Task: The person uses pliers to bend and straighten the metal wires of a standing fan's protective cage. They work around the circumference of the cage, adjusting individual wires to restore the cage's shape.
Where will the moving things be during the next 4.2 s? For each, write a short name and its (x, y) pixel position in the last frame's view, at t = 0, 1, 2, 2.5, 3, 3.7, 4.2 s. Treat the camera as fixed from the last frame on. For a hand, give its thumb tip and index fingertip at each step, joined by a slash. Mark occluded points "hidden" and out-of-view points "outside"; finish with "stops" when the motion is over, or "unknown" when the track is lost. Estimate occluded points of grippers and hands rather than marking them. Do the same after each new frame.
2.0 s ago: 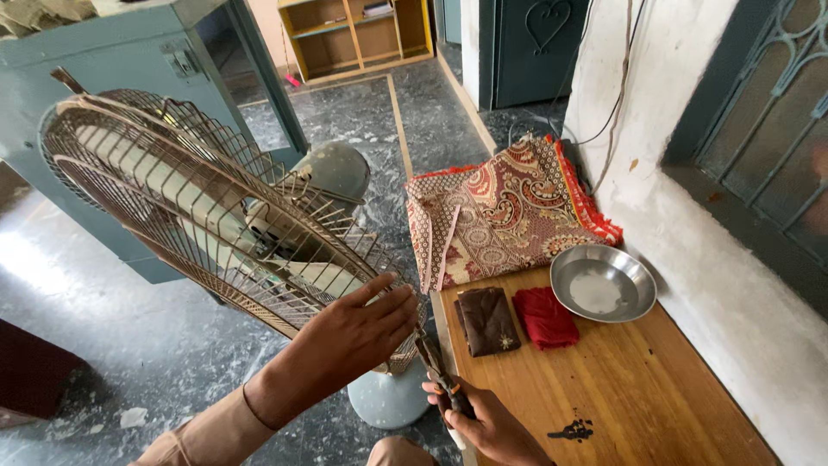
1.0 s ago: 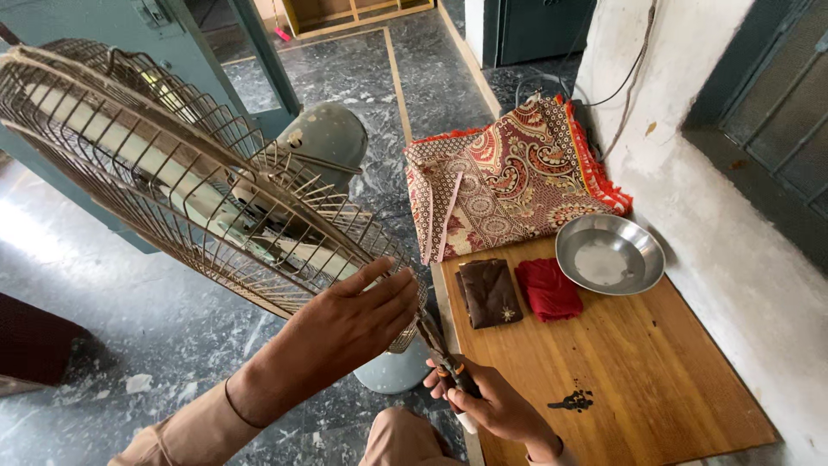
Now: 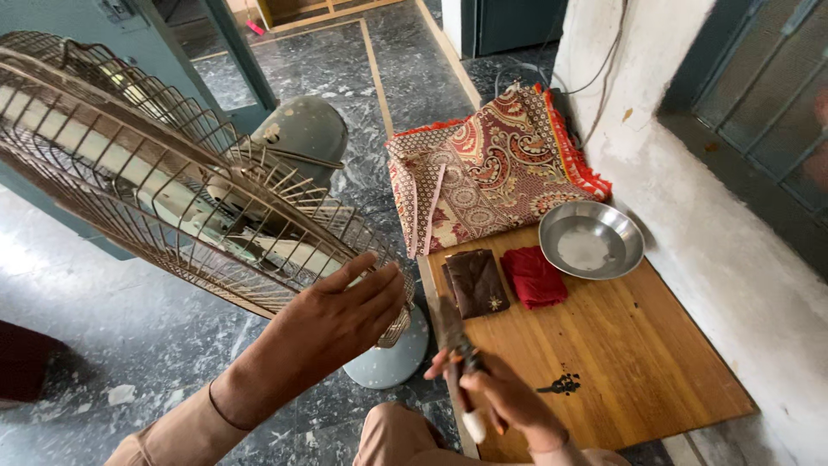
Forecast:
pliers with dark handles: (459, 359) (440, 374) (445, 373) (549, 324) (449, 381) (440, 374) (446, 373)
standing fan with wire cage: (213, 201) (229, 207) (226, 207) (226, 204) (233, 207) stops
left hand: (368, 317)/(399, 286) (390, 308)/(414, 283) (392, 308)/(410, 283) (401, 322)/(406, 297) (376, 310)/(402, 292) (389, 307)/(410, 289) (391, 306)/(406, 293)
right hand: (465, 379)/(440, 365) (447, 396)/(416, 381) (453, 388)/(426, 377) (515, 392)/(511, 342) (452, 407)/(423, 385) (441, 396)/(414, 389) (452, 386)/(425, 380)

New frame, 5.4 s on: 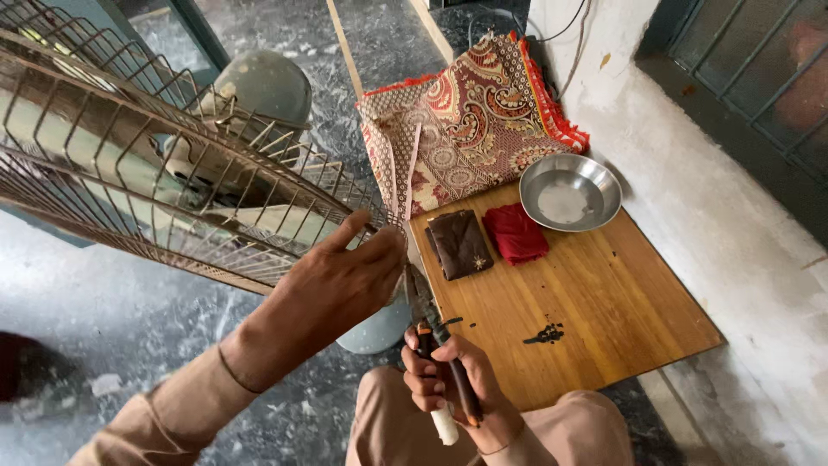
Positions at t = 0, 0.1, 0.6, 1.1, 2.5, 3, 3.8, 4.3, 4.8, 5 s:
pliers with dark handles: (432, 334) (431, 327) (435, 326) (438, 325) (434, 322) (440, 314) (436, 316) (437, 315) (458, 299) (451, 267)
standing fan with wire cage: (188, 175) (175, 171) (183, 175) (184, 179) (185, 181) (185, 174) (190, 181) (190, 178) (205, 167) (209, 168)
left hand: (372, 269)/(379, 259) (368, 266)/(384, 255) (374, 265)/(381, 257) (377, 263)/(383, 253) (384, 262)/(396, 250) (386, 263)/(394, 255) (386, 255)/(400, 246) (395, 253)/(399, 243) (419, 225)/(420, 225) (438, 214)/(434, 213)
right hand: (444, 346)/(420, 343) (443, 348)/(421, 342) (441, 347)/(422, 340) (440, 347)/(423, 337) (429, 331)/(418, 326) (438, 324)/(427, 325) (433, 314)/(419, 316) (433, 317)/(419, 316) (451, 307)/(442, 276) (427, 272)/(432, 264)

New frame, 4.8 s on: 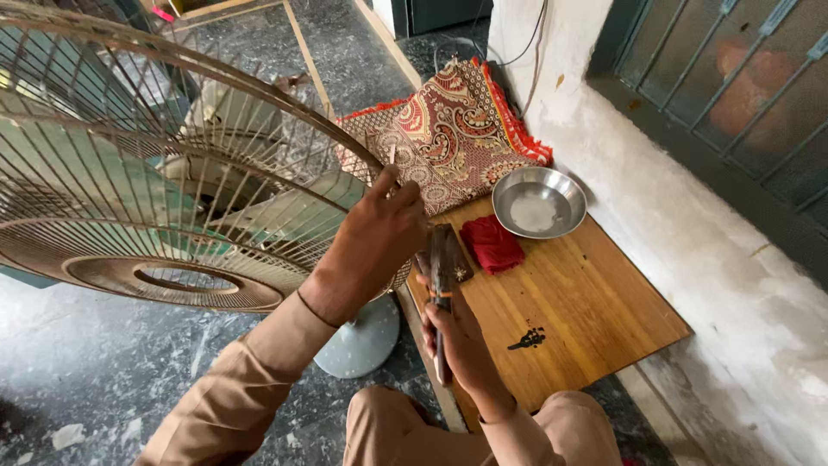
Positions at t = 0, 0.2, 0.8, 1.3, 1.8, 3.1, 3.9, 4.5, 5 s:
pliers with dark handles: (439, 300) (430, 271) (434, 253) (437, 234) (291, 62) (26, 17) outside outside outside
standing fan with wire cage: (192, 188) (196, 189) (203, 175) (175, 158) outside outside outside outside outside
left hand: (397, 232)/(399, 232) (414, 221)/(411, 220) (441, 185)/(438, 172) (287, 81)/outside outside outside outside outside outside
right hand: (432, 308)/(422, 280) (407, 277)/(413, 270) (416, 238)/(430, 218) (419, 242)/(429, 209) (270, 91)/outside outside outside outside outside

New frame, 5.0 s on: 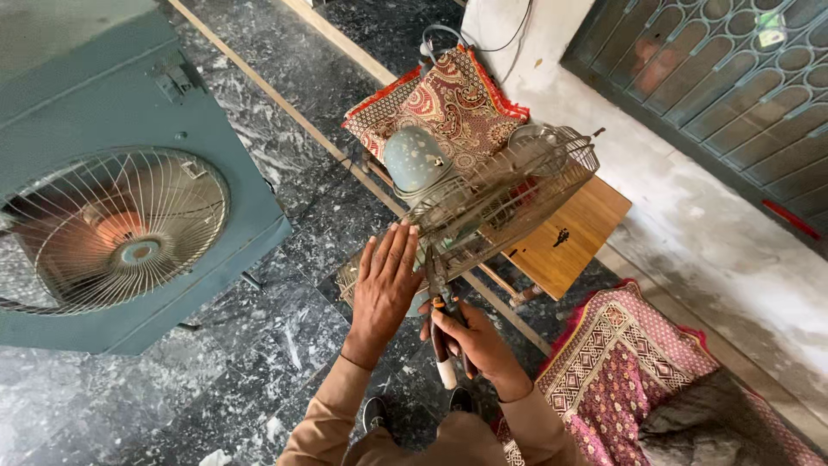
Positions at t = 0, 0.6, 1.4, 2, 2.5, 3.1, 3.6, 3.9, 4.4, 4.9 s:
pliers with dark handles: (445, 308) (408, 322) (402, 310) (393, 307) (387, 309) (385, 311) (386, 312) (385, 311) (389, 316) (434, 295)
left hand: (424, 272)/(413, 228) (397, 282)/(383, 219) (386, 281)/(383, 220) (401, 279)/(378, 221) (401, 275)/(378, 220) (407, 277)/(378, 219) (407, 279)/(378, 219) (406, 280)/(377, 219) (404, 280)/(376, 220) (407, 286)/(377, 221)
right hand: (438, 313)/(422, 315) (404, 326)/(386, 325) (407, 311)/(380, 316) (403, 317)/(389, 328) (388, 316)/(380, 331) (378, 319)/(373, 330) (376, 325)/(379, 334) (376, 324)/(380, 333) (382, 325)/(365, 323) (415, 293)/(418, 290)

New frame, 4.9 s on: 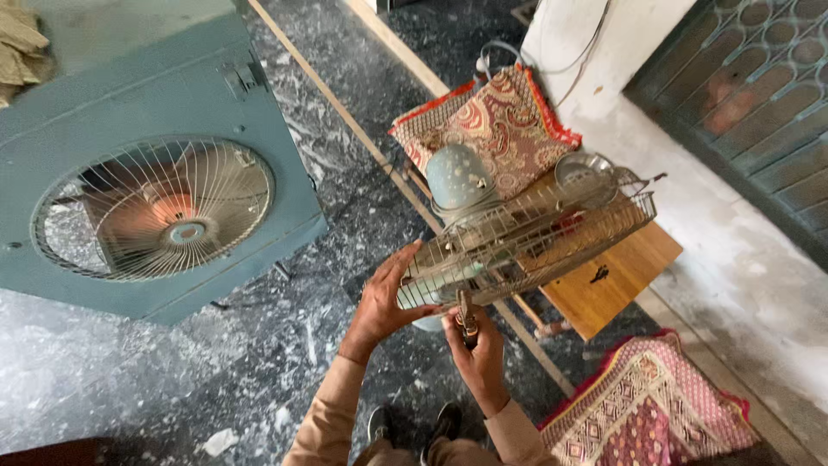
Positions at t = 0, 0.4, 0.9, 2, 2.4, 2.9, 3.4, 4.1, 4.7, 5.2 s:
pliers with dark handles: (467, 325) (475, 319) (487, 319) (468, 362) (461, 381) (452, 396) (439, 408) (437, 407) (436, 405) (443, 397)
standing fan with wire cage: (505, 239) (499, 240) (500, 244) (484, 314) (491, 326) (504, 326) (501, 315) (500, 313) (500, 317) (498, 310)
left hand: (441, 313)/(419, 242) (449, 315)/(422, 248) (450, 321)/(422, 250) (443, 356)/(416, 308) (460, 363)/(431, 320) (492, 366)/(457, 326) (500, 358)/(460, 317) (496, 357)/(456, 313) (496, 361)/(457, 319) (480, 355)/(460, 306)
right hand: (448, 320)/(451, 317) (449, 316)/(458, 307) (468, 313)/(470, 307) (452, 365)/(461, 341) (446, 382)/(446, 362) (445, 402)/(433, 395) (442, 410)/(422, 411) (440, 403)/(425, 412) (439, 403)/(427, 412) (448, 400)/(439, 409)

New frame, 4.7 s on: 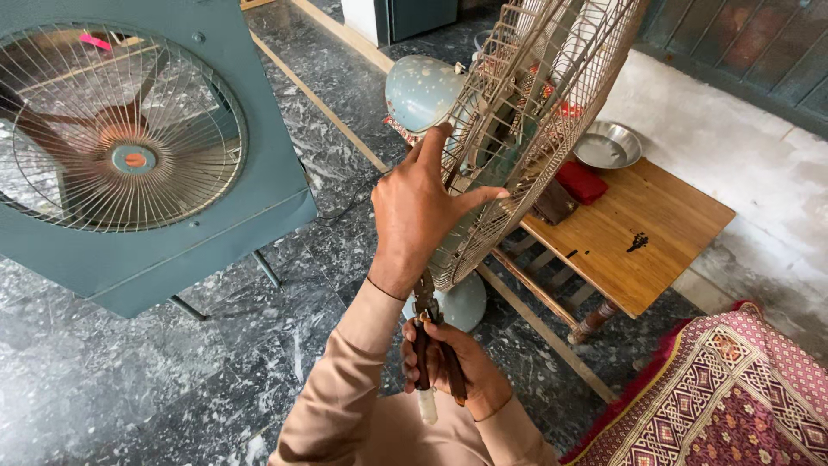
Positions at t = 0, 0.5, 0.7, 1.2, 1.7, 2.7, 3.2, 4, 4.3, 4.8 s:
pliers with dark handles: (428, 324) (438, 316) (444, 316) (446, 311) (443, 315) (451, 338) (447, 327) (432, 307) (434, 301) (431, 308)
standing fan with wire cage: (507, 124) (505, 124) (506, 125) (500, 126) (495, 129) (495, 130) (495, 130) (494, 123) (492, 124) (488, 127)
left hand: (508, 196)/(442, 128) (483, 196)/(447, 124) (458, 227)/(446, 125) (426, 243)/(427, 167) (407, 249)/(407, 199) (400, 284)/(407, 250) (386, 245)/(377, 214) (402, 218)/(406, 195) (401, 220)/(407, 199) (414, 232)/(403, 207)
right hand: (431, 320)/(414, 335) (447, 319)/(434, 334) (452, 315)/(440, 332) (456, 313)/(442, 330) (450, 328)/(418, 330) (451, 348)/(426, 346) (451, 338)/(423, 341) (441, 317)/(409, 320) (443, 310)/(413, 316) (444, 314)/(426, 325)

